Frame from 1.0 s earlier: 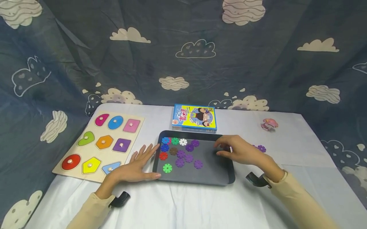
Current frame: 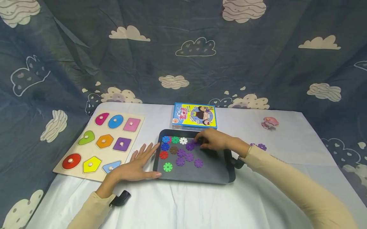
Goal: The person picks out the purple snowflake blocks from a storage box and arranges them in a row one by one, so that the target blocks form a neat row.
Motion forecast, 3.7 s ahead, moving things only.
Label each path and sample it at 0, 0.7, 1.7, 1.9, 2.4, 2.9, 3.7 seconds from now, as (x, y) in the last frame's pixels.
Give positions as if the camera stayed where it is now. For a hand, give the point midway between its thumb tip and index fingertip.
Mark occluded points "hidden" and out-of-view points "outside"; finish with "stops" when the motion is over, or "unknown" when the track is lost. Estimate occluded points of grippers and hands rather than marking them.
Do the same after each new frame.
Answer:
purple snowflake block: (196, 142) (201, 148) (206, 150) (209, 146) (220, 145) (235, 140) (256, 140)
right hand: (203, 145) (208, 152) (211, 147) (213, 146) (225, 144) (240, 143) (260, 140)

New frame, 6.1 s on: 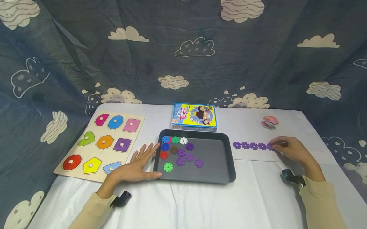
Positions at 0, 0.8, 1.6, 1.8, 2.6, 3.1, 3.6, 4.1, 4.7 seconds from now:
right hand: (275, 145) (275, 144) (264, 141) (258, 141) (233, 146) (219, 151) (208, 155) (205, 160) (203, 162)

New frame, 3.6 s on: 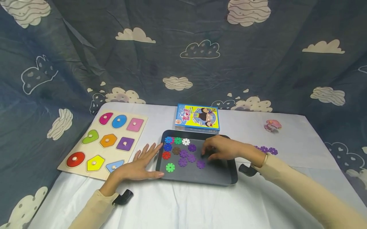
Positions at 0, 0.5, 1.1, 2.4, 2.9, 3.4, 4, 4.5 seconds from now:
purple snowflake block: (201, 164) (201, 164) (201, 164) (202, 164) (203, 160) (207, 155) (228, 146) (253, 142)
right hand: (210, 157) (207, 162) (205, 164) (206, 165) (206, 161) (210, 153) (232, 144) (256, 142)

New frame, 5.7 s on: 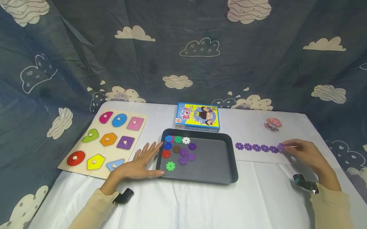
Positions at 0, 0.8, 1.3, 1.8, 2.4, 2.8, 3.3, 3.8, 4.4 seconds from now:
right hand: (285, 145) (287, 148) (287, 149) (287, 149) (289, 148) (287, 146) (272, 140) (245, 137) (214, 139)

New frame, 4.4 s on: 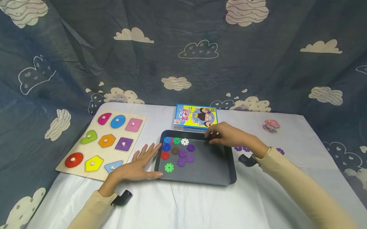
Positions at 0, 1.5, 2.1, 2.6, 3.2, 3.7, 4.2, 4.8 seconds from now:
purple snowflake block: (191, 148) (191, 149) (194, 150) (199, 151) (215, 142) (244, 135) (268, 135) (286, 141)
right hand: (213, 140) (196, 149) (199, 152) (203, 150) (220, 141) (248, 134) (273, 133) (291, 139)

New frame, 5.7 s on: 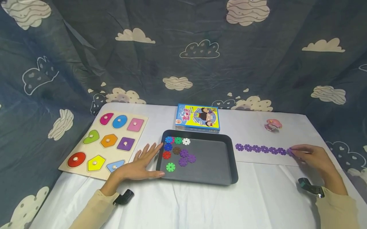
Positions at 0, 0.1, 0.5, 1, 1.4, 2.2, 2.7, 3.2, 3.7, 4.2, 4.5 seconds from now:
right hand: (295, 149) (295, 150) (296, 150) (296, 151) (296, 151) (297, 147) (286, 142) (270, 137) (249, 135) (230, 136) (221, 139)

